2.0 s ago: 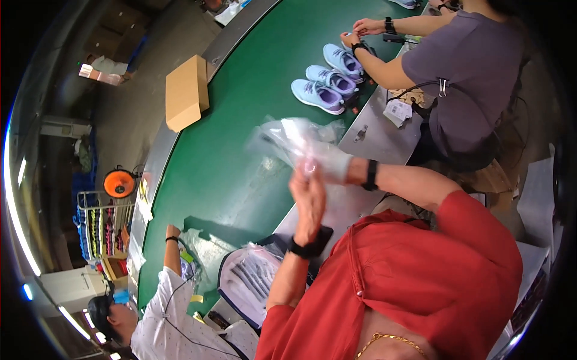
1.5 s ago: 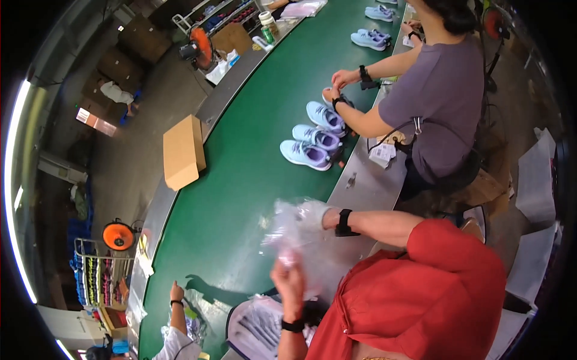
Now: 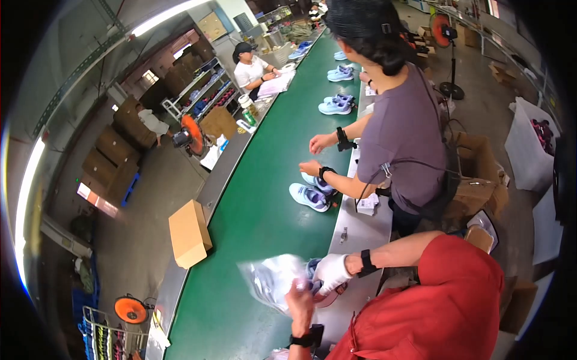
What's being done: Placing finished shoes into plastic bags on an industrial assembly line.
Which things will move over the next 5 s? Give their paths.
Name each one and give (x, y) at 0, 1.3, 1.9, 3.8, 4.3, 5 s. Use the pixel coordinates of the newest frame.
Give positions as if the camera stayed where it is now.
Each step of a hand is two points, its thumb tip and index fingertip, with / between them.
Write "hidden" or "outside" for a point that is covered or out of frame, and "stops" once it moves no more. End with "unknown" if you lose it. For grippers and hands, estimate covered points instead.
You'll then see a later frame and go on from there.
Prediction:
light blue and purple sneaker pair: (293, 277) (300, 280) (266, 273) (250, 308) stops
light blue and purple sneaker pair: (312, 192) (312, 192) (312, 192) (312, 192) (312, 192) (290, 230)
clear plastic shoe bag: (275, 281) (291, 283) (265, 281) (251, 306) stops
clear plastic shoe bag: hidden hidden hidden (291, 265) (294, 314) (287, 286)
bunch of clear plastic bags: (270, 283) (293, 301) (281, 289) (296, 299) (271, 296) (262, 281)
left hand: (302, 284)/(301, 281) (304, 306)/(302, 303) (309, 289)/(306, 288) (291, 316)/(288, 315) (260, 299)/(257, 300) (246, 278)/(247, 277)
right hand: (319, 295)/(327, 284) (302, 313)/(297, 304) (291, 309)/(293, 304) (298, 293)/(292, 283) (304, 238)/(305, 224) (333, 202)/(316, 215)

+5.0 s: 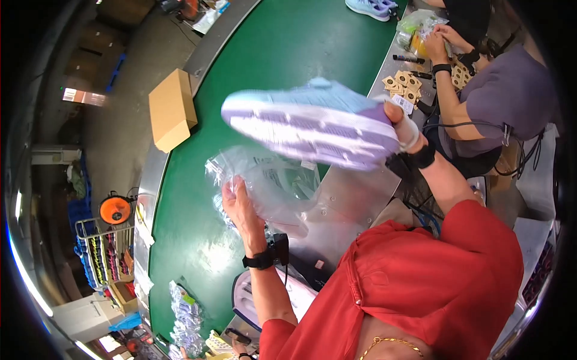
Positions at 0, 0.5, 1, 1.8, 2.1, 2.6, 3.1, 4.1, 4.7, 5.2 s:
light blue and purple sneaker pair: (311, 124) (322, 219) (316, 200) (256, 156) (248, 177) stops
light blue and purple sneaker pair: (371, 7) (371, 7) (371, 7) (371, 7) (371, 7) (371, 7) (371, 7) (371, 7) (371, 7) (365, 31)
clear plastic shoe bag: (284, 184) (295, 185) (311, 193) (265, 151) (249, 178) stops
clear plastic shoe bag: hidden hidden hidden hidden hidden (315, 211) (338, 230) (299, 205) (301, 195) (306, 191)
bunch of clear plastic bags: (257, 184) (276, 156) (325, 213) (289, 150) (272, 195) (289, 208) (338, 232) (274, 198) (281, 191) (285, 190)
left hand: (238, 179)/(238, 177) (282, 168)/(280, 162) (344, 231)/(342, 221) (318, 176)/(313, 177) (260, 194)/(263, 192) (250, 221)/(253, 220) (352, 255)/(351, 254) (268, 205)/(269, 212) (288, 186)/(286, 189) (285, 185)/(283, 188)
right hand: (388, 107)/(352, 113) (338, 252)/(337, 239) (309, 211)/(307, 206) (272, 183)/(268, 179) (297, 195)/(303, 202) (336, 187)/(342, 181) (311, 222)/(308, 214) (259, 133)/(258, 139) (365, 41)/(368, 33) (377, 43)/(377, 35)

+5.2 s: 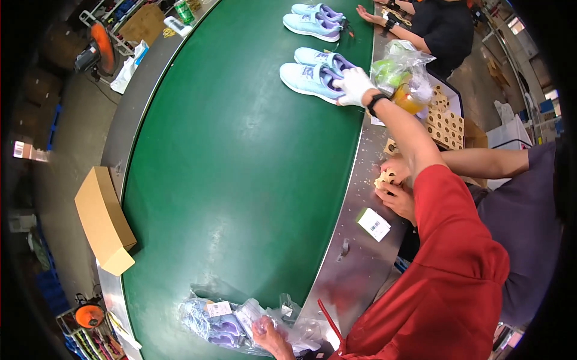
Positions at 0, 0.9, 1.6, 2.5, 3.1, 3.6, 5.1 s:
light blue and purple sneaker pair: (316, 75) outside outside outside outside (283, 359) outside
clear plastic shoe bag: (288, 319) (269, 354) outside outside outside outside outside
bunch of clear plastic bags: (266, 324) (261, 358) outside outside outside outside (307, 330)
left hand: (264, 319)/(263, 322) outside outside/(293, 359) outside outside outside outside
right hand: (341, 103)/(340, 88) (306, 351)/(279, 343) outside outside/(324, 357) outside outside/(296, 350) (341, 300)/(338, 296)

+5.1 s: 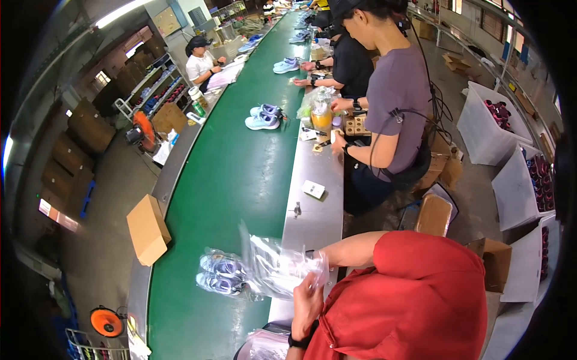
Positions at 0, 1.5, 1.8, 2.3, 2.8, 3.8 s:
bunch of clear plastic bags: (281, 267) (258, 277) (249, 272) (249, 280) (279, 280) (289, 279)
left hand: (322, 282)/(320, 280) (245, 291)/(248, 295) (225, 281)/(225, 280) (229, 287)/(230, 285) (296, 263)/(293, 263) (323, 257)/(316, 260)
right hand: (323, 265)/(321, 263) (271, 283)/(269, 282) (288, 301)/(291, 300) (288, 315)/(279, 306) (304, 333)/(294, 325) (302, 324)/(304, 317)

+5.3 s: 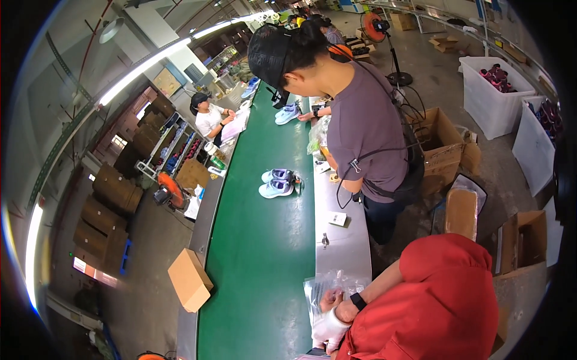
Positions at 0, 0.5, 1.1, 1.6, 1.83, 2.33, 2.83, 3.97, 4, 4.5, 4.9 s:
bunch of clear plastic bags: (329, 292) (333, 291) (328, 295) (317, 292) (316, 294) (319, 288) (319, 294) (311, 315) stops
left hand: (342, 291)/(339, 289) (330, 292)/(330, 292) (314, 307)/(315, 301) (312, 290)/(291, 291) (326, 288)/(299, 285) (330, 289)/(316, 287) (320, 297)/(314, 298) (326, 298)/(318, 296) (325, 299)/(317, 296) (322, 298)/(321, 300) (321, 297)/(314, 297)

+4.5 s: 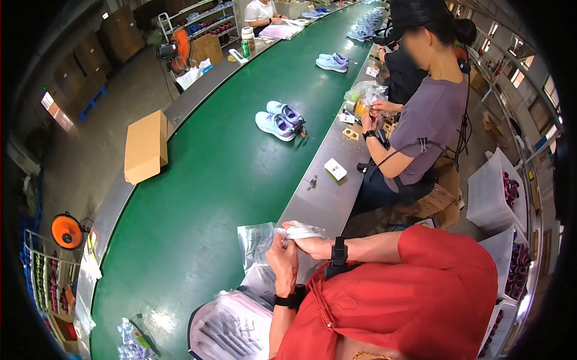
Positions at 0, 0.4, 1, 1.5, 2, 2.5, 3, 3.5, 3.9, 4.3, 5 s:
left hand: (289, 239)/(287, 241) (290, 238)/(282, 234) (285, 238)/(280, 239) (277, 238)/(272, 241) (257, 243)/(252, 239) (282, 237)/(279, 229) (281, 242)/(275, 231) (283, 241)/(276, 235) (254, 232)/(250, 233) (275, 237)/(268, 229) (274, 240)/(269, 238)
right hand: (285, 230)/(281, 227) (282, 226)/(280, 222) (282, 234)/(280, 233) (274, 242)/(272, 243) (294, 208)/(273, 217) (291, 225)/(269, 224) (290, 230)/(270, 225) (287, 245)/(271, 229) (290, 251)/(271, 234) (301, 217)/(275, 218) (291, 234)/(271, 228)

